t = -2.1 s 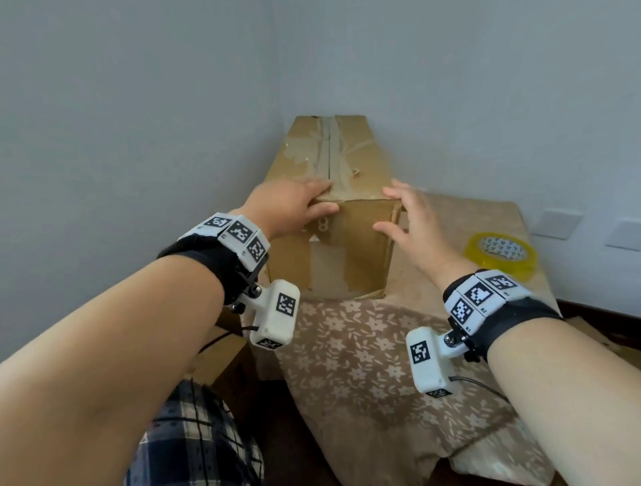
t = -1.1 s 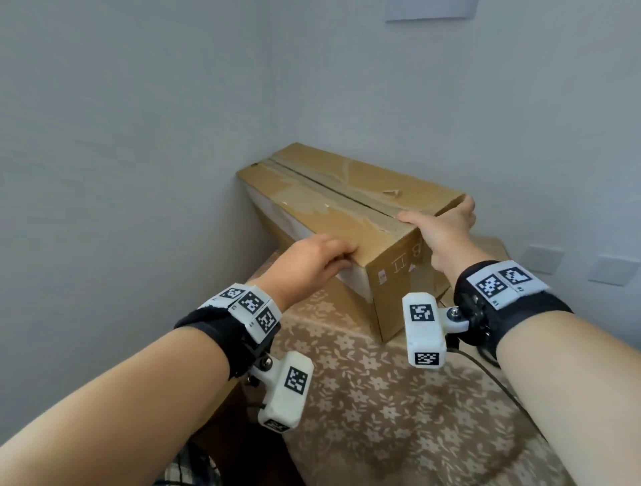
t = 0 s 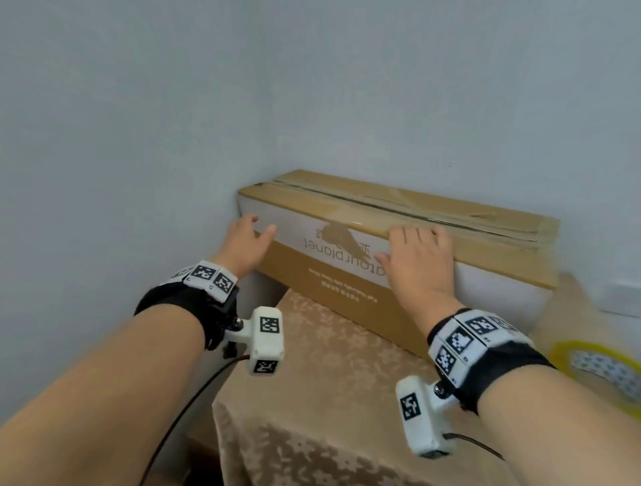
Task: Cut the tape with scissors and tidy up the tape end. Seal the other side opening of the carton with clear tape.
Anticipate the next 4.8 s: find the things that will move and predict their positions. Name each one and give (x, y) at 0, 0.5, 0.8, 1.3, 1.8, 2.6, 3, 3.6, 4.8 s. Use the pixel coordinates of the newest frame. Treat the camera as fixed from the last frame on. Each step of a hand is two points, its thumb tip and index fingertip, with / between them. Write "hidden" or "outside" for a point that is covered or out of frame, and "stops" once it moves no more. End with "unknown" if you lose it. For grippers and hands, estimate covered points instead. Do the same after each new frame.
long brown cardboard carton: (386, 251) (372, 262) (381, 266) (402, 258) (402, 259) (403, 248) (448, 280) (429, 289) (375, 340)
left hand: (274, 226)/(256, 215) (358, 249)/(353, 216) (362, 242)/(354, 217) (416, 247)/(387, 228) (285, 220)/(267, 218) (216, 249)/(208, 249) (273, 271)/(264, 275) (281, 209)/(251, 222) (421, 367)/(384, 318)
right hand: (372, 250)/(390, 235) (411, 245)/(417, 243) (477, 287)/(515, 258) (505, 242)/(511, 243) (400, 243)/(409, 228) (346, 262)/(357, 260) (386, 286)/(470, 317) (413, 327)/(483, 334) (450, 362)/(437, 306)

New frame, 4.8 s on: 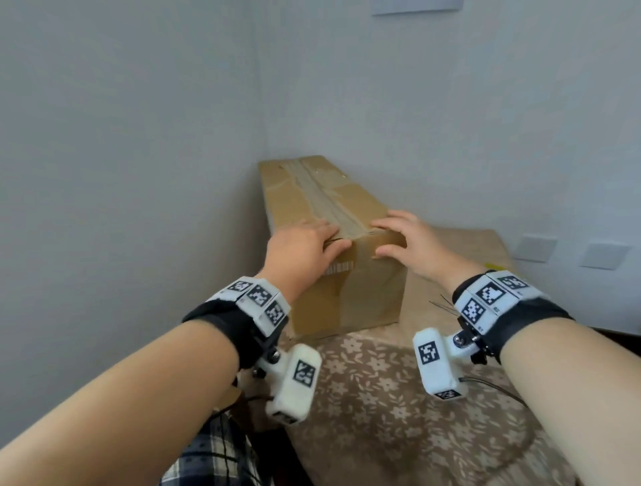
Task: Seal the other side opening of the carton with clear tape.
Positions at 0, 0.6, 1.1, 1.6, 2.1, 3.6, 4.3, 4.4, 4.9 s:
yellowish roll of clear tape: (494, 267) (483, 284) (457, 246) (447, 256) (395, 299) (382, 230) (381, 212) (378, 200) (372, 194)
left hand: (352, 240)/(338, 228) (392, 232)/(377, 229) (377, 248)/(379, 227) (417, 237)/(411, 230) (354, 249)/(351, 262) (236, 226)/(234, 240) (246, 226)/(246, 241) (243, 229)/(244, 243) (236, 234)/(239, 247)
right hand: (375, 251)/(370, 223) (472, 282)/(473, 284) (459, 249)/(457, 241) (436, 226)/(422, 219) (362, 253)/(362, 257) (317, 206)/(364, 203) (337, 215)/(321, 208) (334, 213)/(317, 215) (323, 208)/(313, 216)

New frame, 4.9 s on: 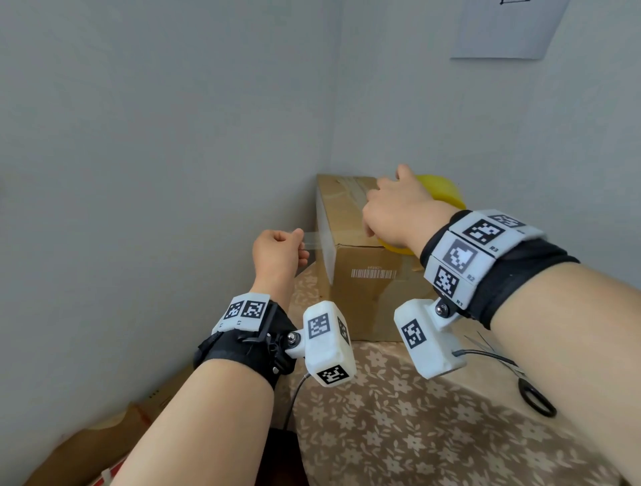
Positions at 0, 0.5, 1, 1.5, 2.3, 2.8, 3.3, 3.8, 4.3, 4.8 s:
yellowish roll of clear tape: (425, 212) (416, 209) (423, 211) (411, 219) stops
left hand: (296, 228)/(296, 239) (299, 248)/(302, 258) (320, 267)/(324, 277) (287, 235)/(289, 244) (326, 273)/(332, 289) (326, 253)/(339, 257) (318, 283)/(327, 273) (324, 252)/(329, 242) (344, 299)/(326, 303) (333, 256)/(322, 237)
right hand: (377, 218)/(365, 225) (364, 229)/(363, 232) (364, 210)/(362, 202) (379, 195)/(414, 180) (371, 198)/(404, 181) (371, 198)/(406, 180) (392, 188)/(409, 181) (385, 194)/(413, 172) stops

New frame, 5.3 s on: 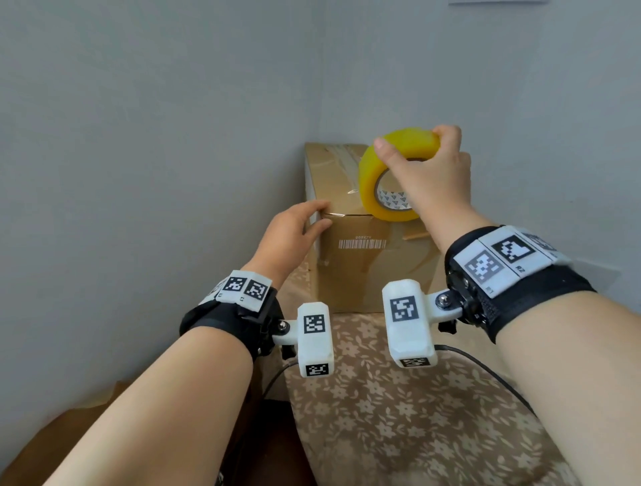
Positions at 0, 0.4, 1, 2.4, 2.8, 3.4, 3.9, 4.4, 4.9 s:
long brown cardboard carton: (367, 228) (367, 228) (367, 228) (370, 226) (346, 223) stops
yellowish roll of clear tape: (403, 175) (431, 169) (432, 175) (483, 180) (437, 175) (470, 205) (473, 211) (474, 214) (481, 242)
left hand: (326, 220)/(328, 200) (325, 218)/(330, 203) (356, 228)/(356, 206) (364, 224)/(366, 218) (323, 219)/(330, 217) (355, 231)/(354, 220) (366, 236)/(359, 217) (392, 240)/(395, 200) (389, 237)/(391, 200)
right hand: (380, 139)/(428, 130) (391, 155)/(442, 125) (390, 157)/(455, 131) (432, 161)/(500, 129) (380, 168)/(448, 134) (420, 199)/(477, 162) (422, 199)/(475, 173) (436, 183)/(489, 179) (440, 217)/(490, 203)

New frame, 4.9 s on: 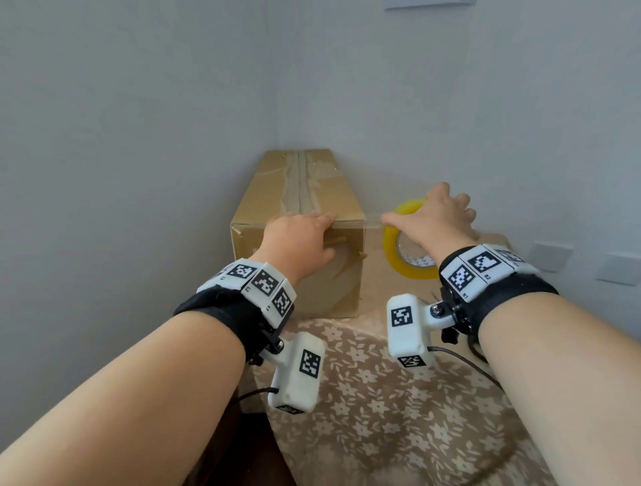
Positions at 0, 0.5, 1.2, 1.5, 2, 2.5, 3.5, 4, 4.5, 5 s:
yellowish roll of clear tape: (419, 238) (402, 263) (414, 283) (396, 288) (348, 253) (348, 253) (348, 253) (348, 253) (348, 253) (407, 278)
left hand: (335, 242)/(336, 204) (333, 241)/(332, 216) (352, 238)/(361, 205) (326, 239)/(331, 208) (233, 235)/(244, 220) (244, 233)/(248, 222) (262, 233)/(266, 215) (254, 233)/(262, 215) (316, 217)/(320, 214) (333, 219)/(334, 206)
right hand: (383, 217)/(431, 199) (371, 224)/(413, 224) (392, 245)/(419, 253) (389, 235)/(403, 235) (277, 226)/(276, 222) (284, 238)/(282, 240) (269, 228)/(284, 218) (293, 242)/(291, 206) (358, 251)/(390, 217) (382, 267)/(400, 228)

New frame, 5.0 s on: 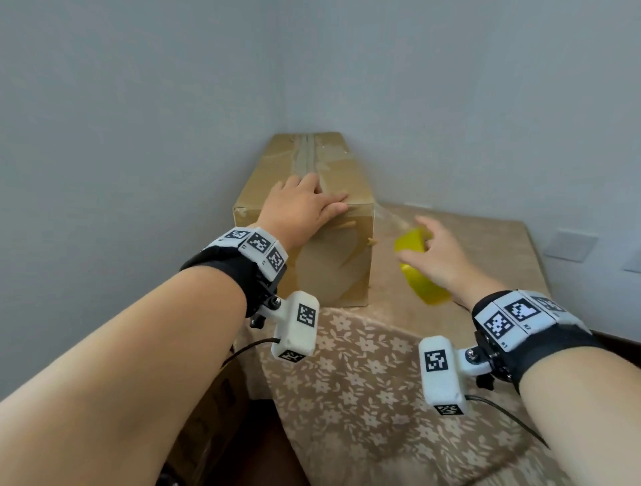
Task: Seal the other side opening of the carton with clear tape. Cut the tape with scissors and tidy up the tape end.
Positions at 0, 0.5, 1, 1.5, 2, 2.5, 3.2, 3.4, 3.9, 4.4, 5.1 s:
long brown cardboard carton: (306, 216) (306, 216) (306, 216) (306, 216) (306, 216) (306, 216) (305, 215) (307, 218) (316, 216) (323, 216) (323, 216)
yellowish roll of clear tape: (423, 266) (471, 255) (458, 262) (413, 286) (415, 276) (426, 282) (400, 293) (390, 298) (389, 310) (426, 324) (409, 328)
black-handled scissors: hidden hidden hidden (498, 325) (498, 325) (498, 325) (498, 325) (498, 325) (494, 323) (491, 322) (468, 283)
left hand: (343, 202)/(344, 188) (366, 206)/(348, 192) (376, 207)/(376, 193) (372, 220)/(378, 193) (370, 220)/(385, 199) (371, 220)/(377, 215) (334, 226)/(320, 198) (323, 231)/(316, 204) (304, 241)/(304, 206) (433, 287)/(437, 279) (382, 339)/(387, 317)
right hand: (394, 254)/(415, 212) (411, 260)/(433, 204) (404, 251)/(430, 224) (368, 270)/(385, 245) (372, 271)/(372, 239) (388, 300)/(389, 237) (383, 241)/(367, 216) (383, 237)/(368, 208) (392, 260)/(386, 246) (500, 331)/(508, 341) (443, 287)/(449, 287)

